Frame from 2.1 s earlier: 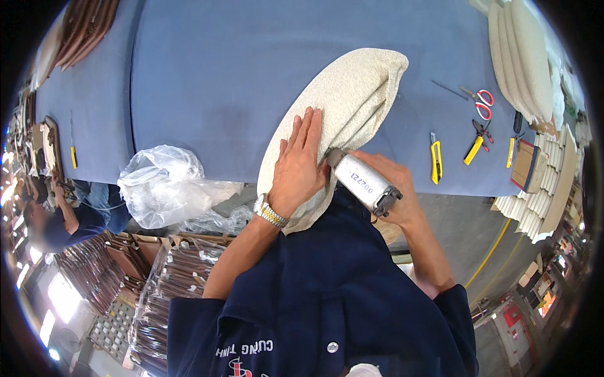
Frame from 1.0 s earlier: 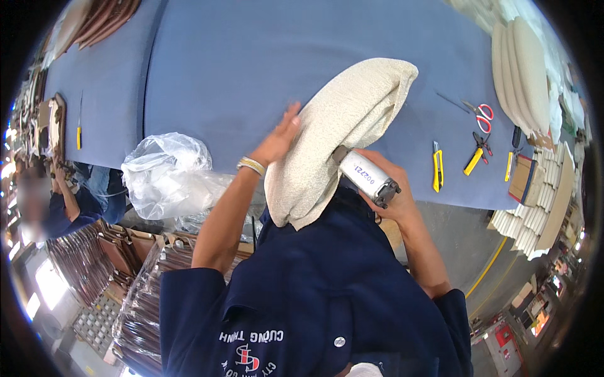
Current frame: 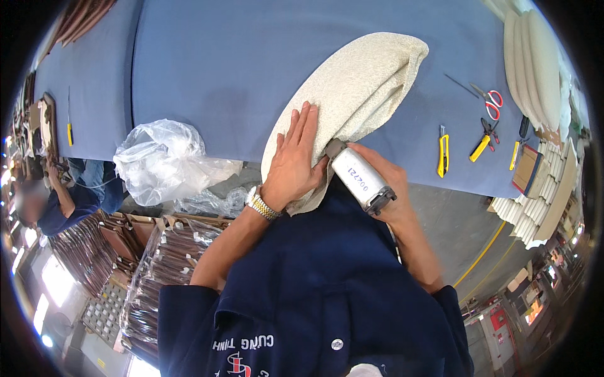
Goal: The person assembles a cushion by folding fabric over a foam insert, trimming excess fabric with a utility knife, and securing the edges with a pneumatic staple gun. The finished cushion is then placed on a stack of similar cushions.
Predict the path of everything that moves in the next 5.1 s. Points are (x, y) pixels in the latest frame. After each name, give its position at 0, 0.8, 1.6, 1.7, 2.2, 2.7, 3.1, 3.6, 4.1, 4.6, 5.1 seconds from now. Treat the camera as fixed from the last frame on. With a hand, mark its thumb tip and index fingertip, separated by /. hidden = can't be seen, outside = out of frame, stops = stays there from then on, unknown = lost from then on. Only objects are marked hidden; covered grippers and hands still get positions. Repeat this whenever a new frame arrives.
beige fabric-covered cushion: (344, 104) (342, 108) (338, 111) (338, 110) (341, 111) (339, 112) (340, 116) (327, 115) (331, 110) (328, 109) (327, 113)
silver pneumatic staple gun: (360, 176) (356, 191) (349, 186) (350, 192) (349, 191) (343, 194) (340, 204) (337, 186) (331, 194) (323, 194) (324, 201)
left hand: (324, 161)/(312, 107) (320, 164)/(313, 108) (315, 172)/(296, 119) (310, 173)/(296, 120) (311, 176)/(300, 123) (308, 174)/(298, 122) (307, 176)/(300, 123) (302, 179)/(285, 120) (301, 174)/(278, 130) (294, 175)/(275, 130) (300, 178)/(280, 131)
right hand: (350, 185)/(352, 144) (348, 199)/(349, 160) (340, 193)/(344, 157) (340, 197)/(343, 161) (341, 200)/(341, 163) (334, 204)/(334, 166) (332, 211)/(331, 174) (327, 192)/(322, 162) (324, 202)/(320, 170) (316, 205)/(311, 170) (319, 209)/(313, 177)

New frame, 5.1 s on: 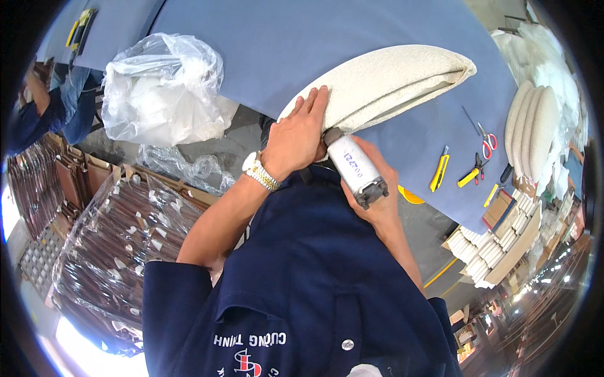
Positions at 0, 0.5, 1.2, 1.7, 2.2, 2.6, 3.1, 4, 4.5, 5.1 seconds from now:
beige fabric-covered cushion: (376, 90) (378, 90) (377, 84) (375, 88) (371, 90) (368, 91) (372, 98) (361, 96) (347, 108) (315, 61)
silver pneumatic staple gun: (355, 167) (356, 159) (349, 161) (343, 174) (342, 168) (345, 175) (353, 190) (407, 137) stops
large yellow utility knife: (440, 170) (440, 170) (440, 170) (440, 170) (440, 170) (440, 170) (440, 170) (440, 170) (440, 170) (432, 158)
left hand: (321, 142)/(323, 87) (320, 141)/(318, 91) (315, 146)/(316, 89) (309, 149)/(314, 92) (309, 153)/(300, 99) (308, 154)/(303, 100) (321, 160)/(293, 107) (286, 155)/(278, 108) (207, 109)/(191, 81) (325, 23)/outside
right hand: (345, 175)/(351, 139) (343, 169)/(356, 135) (335, 173)/(346, 132) (330, 181)/(340, 141) (331, 176)/(339, 141) (330, 181)/(336, 148) (342, 196)/(349, 162) (442, 114)/(443, 103) (420, 115)/(406, 94) (424, 165)/(434, 162)

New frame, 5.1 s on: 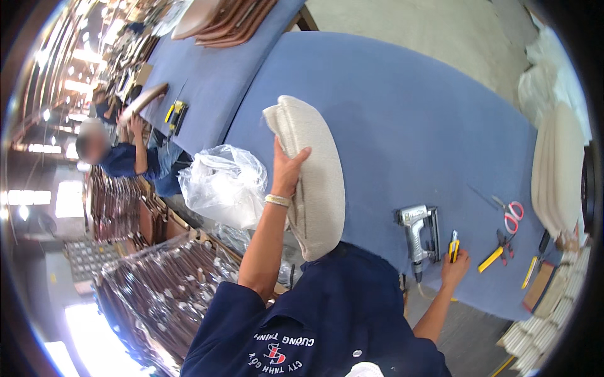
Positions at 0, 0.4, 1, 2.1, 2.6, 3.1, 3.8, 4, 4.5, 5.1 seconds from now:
beige fabric-covered cushion: (313, 177) (327, 164) (325, 146) (323, 142) (324, 144) (324, 144) (323, 142) (322, 143) (321, 142) (323, 150)
large yellow utility knife: (454, 248) (452, 212) (419, 119) (337, 105) (337, 106) (337, 105) (340, 113) (342, 117) (346, 130) (349, 144)
left hand: (311, 151)/(287, 134) (332, 145)/(295, 127) (310, 110)/(314, 99) (317, 106)/(311, 110) (316, 107)/(310, 112) (315, 107)/(310, 113) (309, 106)/(307, 112) (306, 106)/(305, 112) (301, 106)/(301, 110) (297, 109)/(302, 115)
right hand: (448, 256)/(459, 252) (449, 207)/(456, 198) (424, 122)/(407, 108) (331, 113)/(327, 95) (331, 114)/(326, 97) (330, 114)/(326, 98) (333, 123)/(329, 106) (334, 127)/(330, 109) (338, 139)/(335, 120) (341, 149)/(338, 132)

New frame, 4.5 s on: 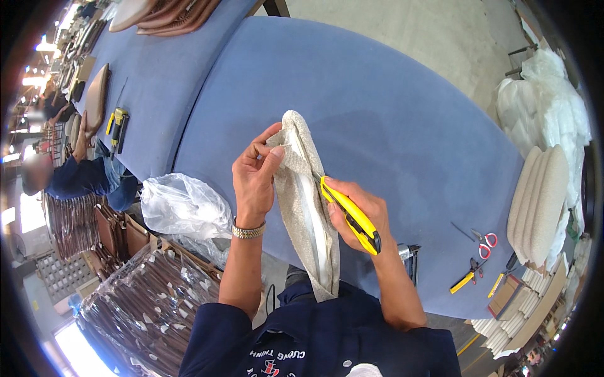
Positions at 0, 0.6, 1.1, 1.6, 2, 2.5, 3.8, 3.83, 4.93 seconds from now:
beige fabric-covered cushion: (307, 205) (307, 208) (314, 220) (308, 217) (307, 218) (309, 221) (303, 223) stops
large yellow utility knife: (350, 215) (351, 227) (348, 218) (347, 224) (350, 243) (349, 244) (350, 276) (349, 276) (348, 290)
left hand: (278, 149)/(277, 156) (272, 149)/(277, 156) (317, 169)/(302, 167) (295, 169)/(294, 176) (286, 171)/(285, 180) (310, 189)/(296, 196) (300, 216)/(295, 220) (298, 216)/(294, 220) (310, 240)/(303, 245)
right hand: (331, 207)/(329, 182) (333, 216)/(331, 194) (330, 212)/(331, 188) (328, 216)/(330, 196) (333, 236)/(334, 213) (334, 236)/(338, 215) (335, 268)/(339, 251) (335, 270)/(338, 251) (336, 286)/(339, 269)

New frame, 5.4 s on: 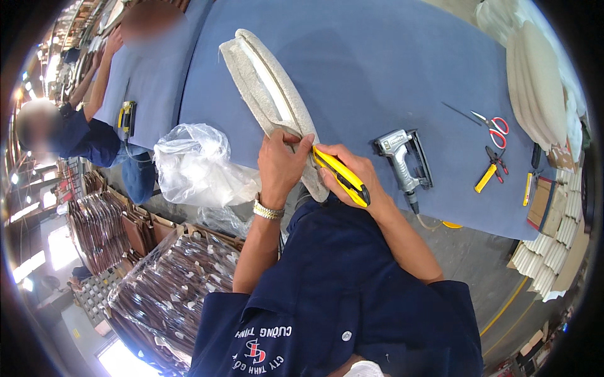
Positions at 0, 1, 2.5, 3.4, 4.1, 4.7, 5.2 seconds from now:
beige fabric-covered cushion: (277, 108) (280, 108) (282, 108) (271, 115) (272, 113) (274, 106) (267, 125)
large yellow utility knife: (342, 176) (352, 191) (387, 184) (349, 184) (344, 184) (443, 136) (443, 136)
beige fabric strip: hidden hidden hidden hidden (261, 128) (289, 115) (390, 194)
left hand: (304, 136)/(291, 141) (310, 154)/(297, 158) (284, 148)/(281, 153) (274, 151)/(269, 159) (266, 133)/(262, 142) (310, 129)/(302, 126) (269, 151)/(244, 132)
right hand: (323, 170)/(321, 149) (333, 185)/(332, 164) (368, 179)/(369, 156) (328, 183)/(322, 166) (327, 182)/(319, 169) (317, 118)/(310, 113) (389, 230)/(385, 233)

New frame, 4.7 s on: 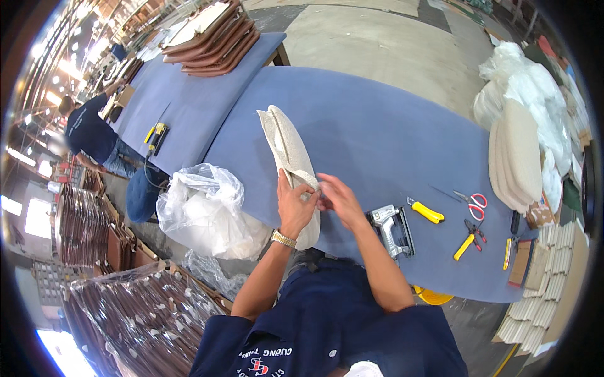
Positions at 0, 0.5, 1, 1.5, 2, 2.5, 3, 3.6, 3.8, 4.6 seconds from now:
beige fabric-covered cushion: (294, 170) (283, 186) (269, 183) (286, 179) (292, 178) (292, 184) (306, 140) (317, 156) (321, 159) (314, 176)
beige fabric strip: (305, 179) (375, 265) (400, 332) (433, 307) hidden hidden hidden hidden hidden hidden
left hand: (318, 194)/(312, 191) (280, 207)/(262, 187) (261, 199)/(258, 184) (266, 206)/(253, 189) (274, 214)/(264, 197) (256, 185)/(270, 188) (288, 174)/(296, 169) (313, 137)/(319, 128) (310, 140)/(318, 131) (287, 156)/(296, 164)
right hand: (327, 185)/(321, 181) (372, 297)/(368, 299) (410, 338)/(406, 340) (429, 324)/(425, 324) (452, 309)/(452, 315) (375, 222)/(377, 210) (284, 193)/(301, 163) (328, 106)/(335, 99) (338, 113)/(343, 115) (336, 194)/(352, 187)

